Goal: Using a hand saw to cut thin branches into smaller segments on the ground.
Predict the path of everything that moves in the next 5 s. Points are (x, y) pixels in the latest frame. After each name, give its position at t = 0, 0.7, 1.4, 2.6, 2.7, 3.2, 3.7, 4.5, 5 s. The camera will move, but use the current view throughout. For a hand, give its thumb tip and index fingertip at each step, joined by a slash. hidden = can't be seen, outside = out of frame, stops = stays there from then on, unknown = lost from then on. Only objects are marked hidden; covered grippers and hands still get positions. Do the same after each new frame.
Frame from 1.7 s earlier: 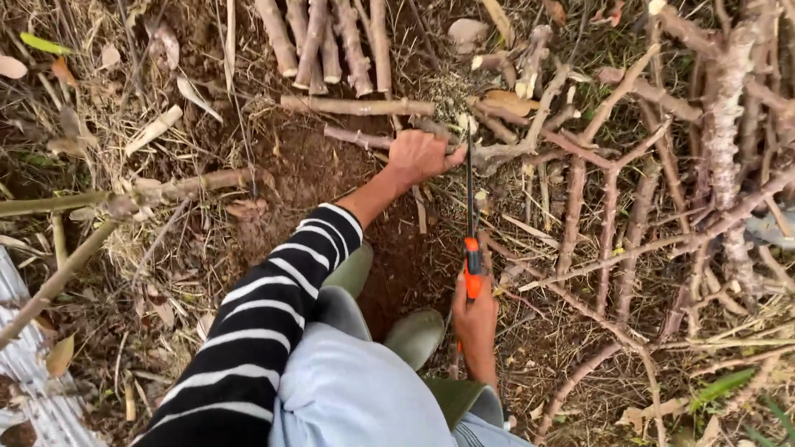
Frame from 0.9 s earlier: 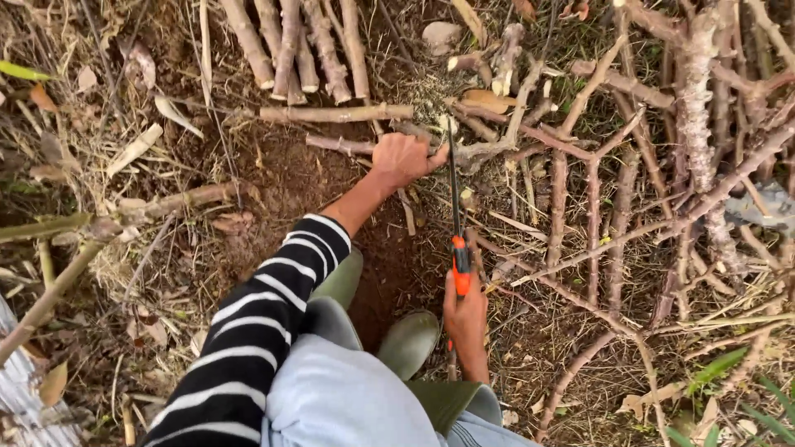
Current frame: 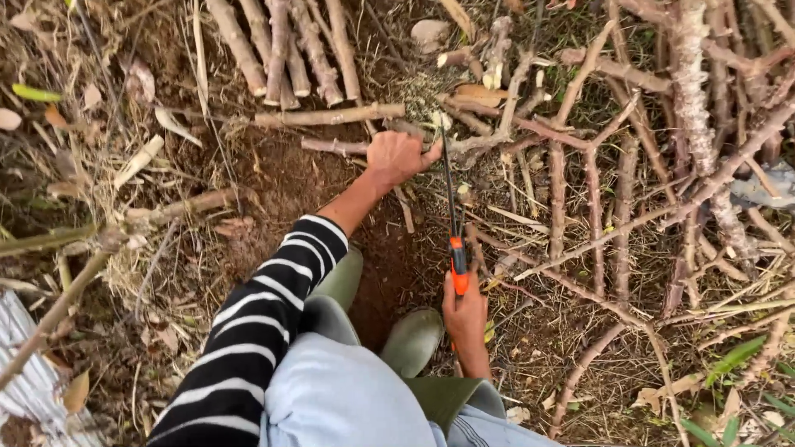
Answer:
hand saw with orange handle: (456, 245) (448, 177) (448, 183) (452, 176) (450, 174) (451, 189) (442, 180) (521, 245) (554, 298)
knobbly purplish stem segment: (366, 149) (367, 150) (372, 151) (367, 160) (367, 156) (369, 160) (339, 150) (332, 153) (332, 153)
left hand: (444, 144)/(410, 154) (440, 142)/(406, 157) (444, 147)/(408, 162) (437, 142)/(409, 162) (442, 144)/(409, 157) (440, 149)/(416, 151) (377, 161)/(386, 141) (456, 213)/(458, 201) (485, 258)/(490, 244)
right hand: (444, 276)/(449, 284) (441, 210)/(445, 218) (443, 221)/(447, 226) (449, 211)/(452, 218) (447, 212)/(452, 216) (446, 225)/(453, 231) (432, 221)/(445, 219) (499, 279)/(522, 281) (537, 318)/(551, 329)

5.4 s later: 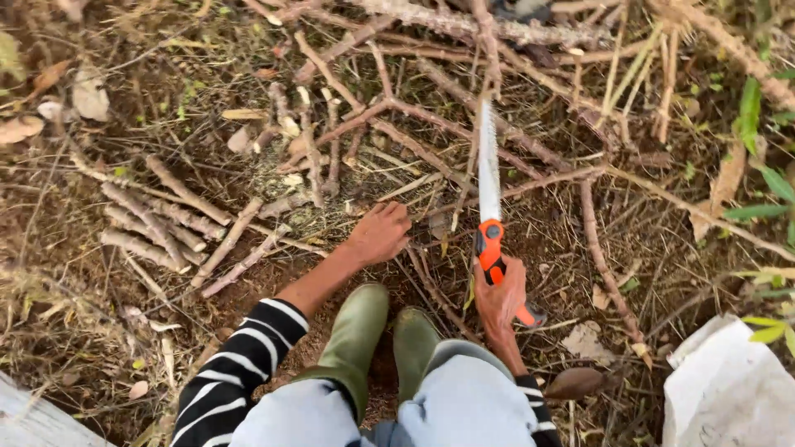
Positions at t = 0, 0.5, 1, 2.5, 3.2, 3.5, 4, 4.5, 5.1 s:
hand saw with orange handle: (491, 228) (518, 230) stops
crooked grey branch piece: (312, 149) (312, 149) (312, 149) (312, 149) (312, 149) (288, 123) (266, 117) (277, 146) (277, 146)
tan branch with forked end: (407, 143) (407, 143) (408, 146) (367, 165) (376, 162) (377, 167) (373, 175) (384, 189) (385, 220)
left hand: (407, 241)/(404, 227) (442, 201)/(437, 198) (444, 158)/(431, 168) (390, 220)/(383, 214) (332, 156)/(327, 133) (326, 144)/(322, 137) (302, 133)/(292, 119) (380, 208)/(379, 195) (402, 237)/(384, 227)
right hand: (479, 264)/(499, 259) (491, 253)/(514, 257) (426, 230)/(441, 209) (404, 270)/(405, 254) (394, 217)/(397, 206) (410, 217)/(414, 217) (428, 229)/(440, 221) (445, 235)/(458, 231) (464, 245)/(477, 242)

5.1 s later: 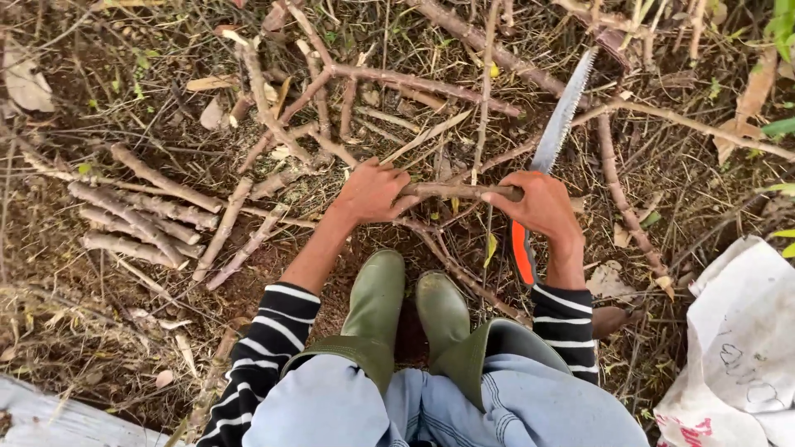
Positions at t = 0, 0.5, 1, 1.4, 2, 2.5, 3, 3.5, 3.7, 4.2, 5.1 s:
straight tan stick: (222, 231) (222, 231) (222, 231) (222, 231) (222, 231) (222, 231) (222, 231) (222, 231) (222, 231) (246, 226) (293, 234)
tan branch with forked end: (395, 186) (325, 212) (309, 200) (327, 212) (333, 204) (324, 196) (315, 206) (308, 215) stops
left hand: (418, 202)/(396, 194) (342, 216)/(336, 199) (344, 223)/(310, 207) (351, 236)/(335, 220) (321, 232)/(322, 222) (304, 227)/(300, 214) (270, 260)/(269, 254) (253, 281)/(248, 278) (254, 279)/(239, 276) (249, 273)/(233, 270) (248, 280)/(244, 277)
right hand: (487, 204)/(500, 199) (401, 208)/(415, 190) (378, 216)/(389, 204) (334, 262)/(334, 251) (343, 213)/(339, 208) (346, 178)/(339, 174) (320, 213)/(314, 187) (284, 223)/(276, 214) (237, 209)/(232, 196) (263, 213)/(261, 200) (316, 220)/(306, 207)

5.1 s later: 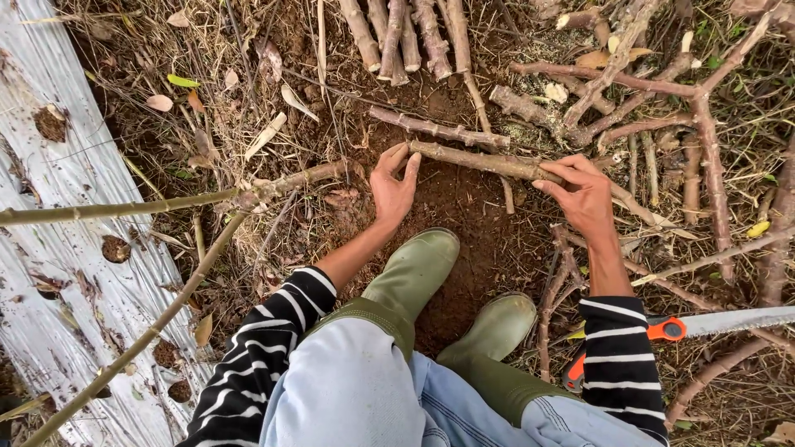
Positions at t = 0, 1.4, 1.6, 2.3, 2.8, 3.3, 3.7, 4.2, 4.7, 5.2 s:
hand saw with orange handle: (672, 329) (672, 329) (672, 329) (668, 327) (661, 324) (692, 335) (712, 293) (661, 250) (699, 300) (615, 226)
straight tan stick: (482, 161) (473, 161) (466, 159) (495, 166) (517, 194) (563, 239) (540, 228) (493, 174) (468, 146) (469, 160)
tan branch with forked end: (534, 170) (540, 164) (549, 166) (573, 177) (599, 217) (635, 270) (618, 238) (566, 168) (541, 145) (540, 164)
left hand: (417, 155)/(407, 145) (533, 169)/(533, 165) (535, 170)/(532, 164) (565, 180)/(567, 174) (586, 219)/(595, 209) (623, 273)/(638, 263) (609, 243)/(616, 231) (561, 174)/(555, 167) (548, 146)/(539, 139) (535, 168)/(531, 162)
right hand: (536, 184)/(544, 166) (552, 187)/(554, 166) (578, 213)/(594, 189) (626, 317)/(667, 340) (621, 320)/(655, 337) (653, 328)/(682, 346) (666, 294)/(705, 308) (636, 264)/(665, 270) (660, 320)/(684, 308) (591, 258)/(612, 242)

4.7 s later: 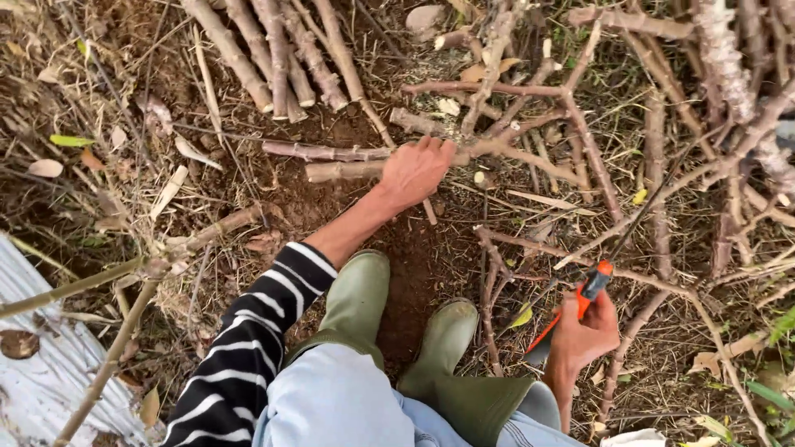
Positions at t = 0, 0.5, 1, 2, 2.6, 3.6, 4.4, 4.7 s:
hand saw with orange handle: (601, 272) (521, 219) (499, 200) (484, 200) (496, 215) (485, 195) (481, 206) (495, 217)
straight tan stick: (376, 168) (382, 180) (370, 161) (370, 169) (372, 171) (380, 186) (393, 206) (393, 206)
tan branch with forked end: (445, 155) (449, 172) (440, 157) (438, 145) (441, 144) (438, 148) (432, 150) (447, 152)
left hand: (449, 156)/(441, 150) (444, 178)/(439, 172) (438, 159)/(435, 155) (428, 157)/(427, 148) (430, 157)/(429, 148) (430, 190)/(429, 185) (442, 166)/(426, 145) (457, 166)/(448, 148)
right hand: (574, 298)/(591, 283) (508, 253)/(522, 234) (490, 242)/(503, 219) (479, 229)/(483, 214) (488, 246)/(495, 240) (479, 220)/(485, 227) (474, 225)/(479, 236) (491, 239)/(491, 250)

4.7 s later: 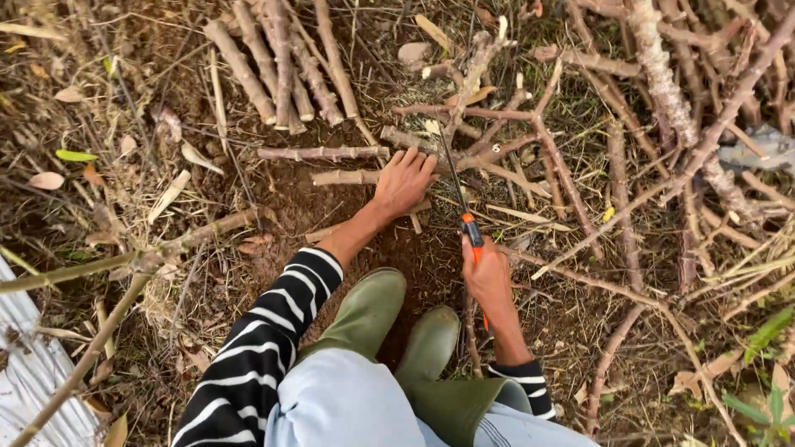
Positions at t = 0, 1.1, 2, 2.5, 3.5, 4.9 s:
hand saw with orange handle: (468, 220) (457, 211) (452, 196) (440, 194) (434, 200) (444, 223)
tan branch with forked end: (429, 168) (425, 166) (407, 153) (395, 148) stops
left hand: (436, 179)/(429, 162) (382, 148)/(380, 143) (411, 161)/(398, 152) (396, 157)/(383, 155) (407, 146)/(393, 149) (406, 150)/(395, 141)
right hand: (466, 242)/(467, 255) (450, 235)/(459, 238) (450, 219)/(455, 222) (440, 218)/(444, 218) (435, 224)/(443, 220) (441, 247)/(449, 250)

